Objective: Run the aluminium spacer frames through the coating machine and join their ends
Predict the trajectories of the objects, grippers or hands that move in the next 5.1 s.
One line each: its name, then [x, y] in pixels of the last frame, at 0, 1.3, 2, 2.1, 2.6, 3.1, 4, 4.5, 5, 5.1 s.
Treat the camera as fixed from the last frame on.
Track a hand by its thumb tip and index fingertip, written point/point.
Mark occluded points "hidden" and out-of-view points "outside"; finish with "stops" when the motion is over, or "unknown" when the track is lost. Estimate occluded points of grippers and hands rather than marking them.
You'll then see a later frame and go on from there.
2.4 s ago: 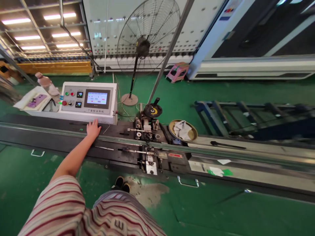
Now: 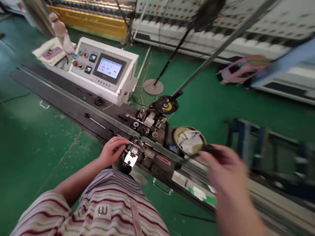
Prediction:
thin black and silver aluminium spacer frame: [193, 157] [80, 126] [69, 126] [70, 126] [79, 121] [112, 127] [143, 147] [158, 146] [152, 138] [150, 138]
left hand: [124, 148]/[128, 143] [24, 137]/[27, 136] [67, 124]/[70, 122] [68, 124]/[71, 122] [77, 119]/[79, 115] [106, 123]/[109, 124] [115, 79]/[113, 75] [109, 102]/[109, 94] [100, 119]/[99, 113] [100, 119]/[99, 114]
right hand: [188, 152]/[194, 146] [126, 129]/[134, 135] [91, 102]/[94, 102] [90, 101]/[93, 101] [81, 129]/[83, 120] [116, 138]/[112, 131] [142, 149]/[146, 147] [157, 151]/[159, 146] [154, 142]/[149, 135] [153, 141]/[148, 134]

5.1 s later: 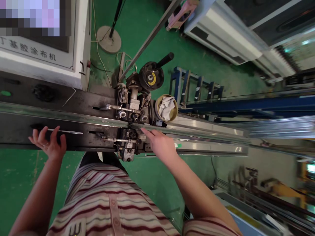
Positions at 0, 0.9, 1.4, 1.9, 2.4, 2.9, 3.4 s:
thin black and silver aluminium spacer frame: [148, 134] [139, 130] [137, 132] [137, 131] [136, 132] [138, 134] [140, 133]
right hand: [154, 139]/[142, 129] [141, 134]/[135, 127] [145, 140]/[137, 129] [142, 137]/[136, 128] [140, 138]/[134, 128] [146, 140]/[138, 130] [142, 137]/[136, 128]

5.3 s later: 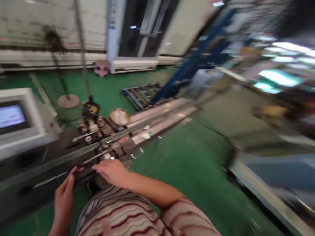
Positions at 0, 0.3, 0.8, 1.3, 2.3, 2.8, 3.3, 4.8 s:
thin black and silver aluminium spacer frame: [88, 172] [69, 182] [32, 200] [21, 221] hidden hidden hidden outside
right hand: [98, 172]/[93, 168] [80, 180]/[78, 180] [38, 194]/[40, 191] [29, 218]/[33, 218] unknown

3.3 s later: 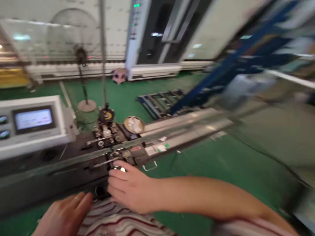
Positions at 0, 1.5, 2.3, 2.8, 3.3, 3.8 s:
left hand: [78, 219]/[88, 212] outside outside outside/[5, 230] outside/[14, 221] outside/[14, 212]
right hand: [108, 202]/[112, 192] [32, 159]/[32, 154] [29, 168]/[24, 164] [36, 167]/[36, 162] outside/[2, 211] [24, 170]/[28, 170]

